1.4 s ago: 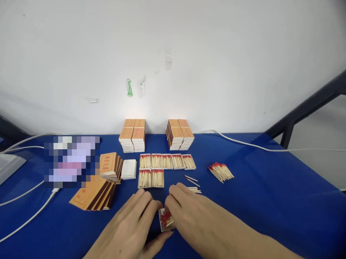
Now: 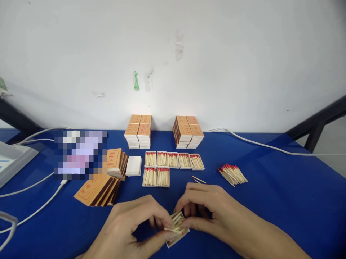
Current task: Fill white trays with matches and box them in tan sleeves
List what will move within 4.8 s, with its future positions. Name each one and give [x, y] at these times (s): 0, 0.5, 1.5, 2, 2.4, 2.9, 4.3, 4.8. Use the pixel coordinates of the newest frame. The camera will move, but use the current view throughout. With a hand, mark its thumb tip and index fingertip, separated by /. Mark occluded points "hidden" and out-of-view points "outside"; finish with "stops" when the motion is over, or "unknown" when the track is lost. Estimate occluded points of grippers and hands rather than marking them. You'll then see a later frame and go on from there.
white matchbox tray: [176, 229] [177, 229] [175, 228] [176, 226] [174, 221] [173, 223] [176, 224] [176, 222]
single red-tipped match: [172, 230] [170, 219] [185, 199] [185, 215] [177, 214] hidden hidden hidden
left hand: [173, 229]/[172, 235] [169, 218]/[174, 202] [174, 238]/[173, 208] [168, 229]/[175, 209] [166, 227]/[173, 208] [168, 226]/[174, 216] [171, 231]/[176, 223] [169, 228]/[176, 227]
right hand: [180, 222]/[178, 220] [182, 217]/[180, 217] [188, 199]/[181, 195] [185, 215]/[189, 215] [180, 213]/[185, 215] [174, 228]/[174, 219] [188, 192]/[191, 199] [196, 189]/[199, 184]

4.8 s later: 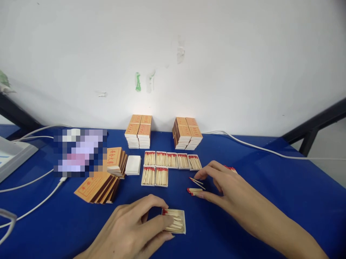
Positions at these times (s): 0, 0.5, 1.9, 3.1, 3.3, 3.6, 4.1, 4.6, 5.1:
white matchbox tray: [174, 221] [172, 218] [173, 217] [176, 217] [178, 219] [176, 218] [180, 216] [180, 207] [182, 204]
small bunch of red-tipped matches: [195, 191] [193, 188] [170, 217] hidden hidden hidden hidden hidden hidden
left hand: [167, 226]/[174, 226] [160, 224]/[172, 201] [165, 226]/[167, 212] [160, 213]/[170, 200] [157, 207]/[166, 198] [156, 204]/[165, 198] [157, 204]/[164, 198] stops
right hand: [194, 190]/[196, 184] [191, 184]/[194, 191] [179, 217]/[176, 227] [176, 225]/[166, 199] [181, 243]/[171, 208] [179, 243]/[173, 205] [185, 230]/[173, 204] [186, 225]/[174, 197] [187, 217]/[175, 195]

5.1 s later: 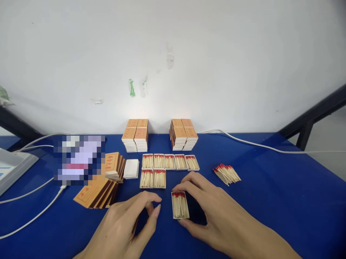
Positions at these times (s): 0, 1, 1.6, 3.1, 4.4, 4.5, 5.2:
white matchbox tray: [180, 205] [175, 224] [175, 223] [174, 223] [178, 221] [179, 213] [175, 181]
left hand: [157, 206]/[161, 201] [161, 231]/[171, 200] [162, 228]/[172, 200] [161, 230]/[170, 202] [161, 221]/[167, 207] [159, 218]/[166, 206] [156, 213]/[163, 214]
right hand: [185, 217]/[173, 196] [220, 173]/[219, 171] [225, 173]/[227, 178] [186, 213]/[181, 224] [185, 242]/[169, 207] [185, 227]/[171, 202] [184, 192]/[174, 171]

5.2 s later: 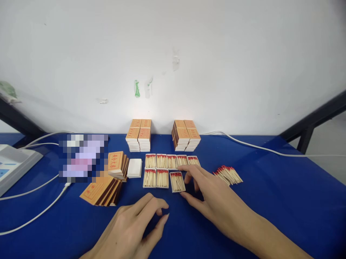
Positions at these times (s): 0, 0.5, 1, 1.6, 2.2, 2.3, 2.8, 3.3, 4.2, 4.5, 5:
white matchbox tray: [135, 168] [135, 168] [135, 168] [133, 169] [173, 211] [172, 214] [188, 208] [185, 213] [177, 218] stops
pile of loose red-tipped matches: [229, 175] [229, 175] [229, 175] [229, 175] [229, 175] [229, 175] [229, 175] [229, 175] [229, 175] [225, 176] [219, 177]
left hand: [160, 212]/[167, 213] [154, 200]/[152, 214] [158, 211]/[151, 238] [164, 228]/[154, 245] [157, 220]/[163, 208] [160, 221]/[165, 199] [174, 225]/[170, 199] [170, 226]/[169, 196] [169, 229]/[169, 199] [167, 230]/[169, 199] [166, 230]/[169, 200]
right hand: [186, 192]/[177, 172] [184, 188]/[174, 164] [174, 184]/[169, 168] [134, 176]/[129, 158] [180, 219]/[161, 201] [180, 223]/[162, 204] [196, 218]/[180, 201] [192, 227]/[176, 209] [208, 188]/[205, 180] [229, 167]/[233, 168] [223, 168]/[227, 167]

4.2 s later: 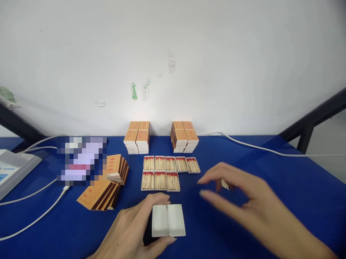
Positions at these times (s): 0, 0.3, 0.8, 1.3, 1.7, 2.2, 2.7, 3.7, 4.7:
pile of loose red-tipped matches: [225, 183] [224, 178] [218, 179] stops
small batch of red-tipped matches: hidden hidden hidden hidden [207, 182] [205, 194] [205, 194] [202, 197] [204, 201]
right hand: [206, 191]/[203, 183] [228, 169]/[232, 170] [222, 171]/[226, 169] [221, 184]/[219, 184] [215, 187]/[213, 189] [215, 189]/[214, 191] [215, 189]/[213, 192] [206, 191]/[211, 195] [214, 191]/[214, 197]

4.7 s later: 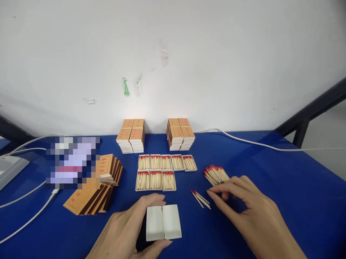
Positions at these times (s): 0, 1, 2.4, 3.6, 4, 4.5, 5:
right hand: [210, 189]/[211, 195] [215, 184]/[212, 186] [216, 183]/[215, 186] [210, 186]/[213, 193] [209, 184]/[210, 189] [214, 181]/[211, 182] [214, 183]/[213, 186]

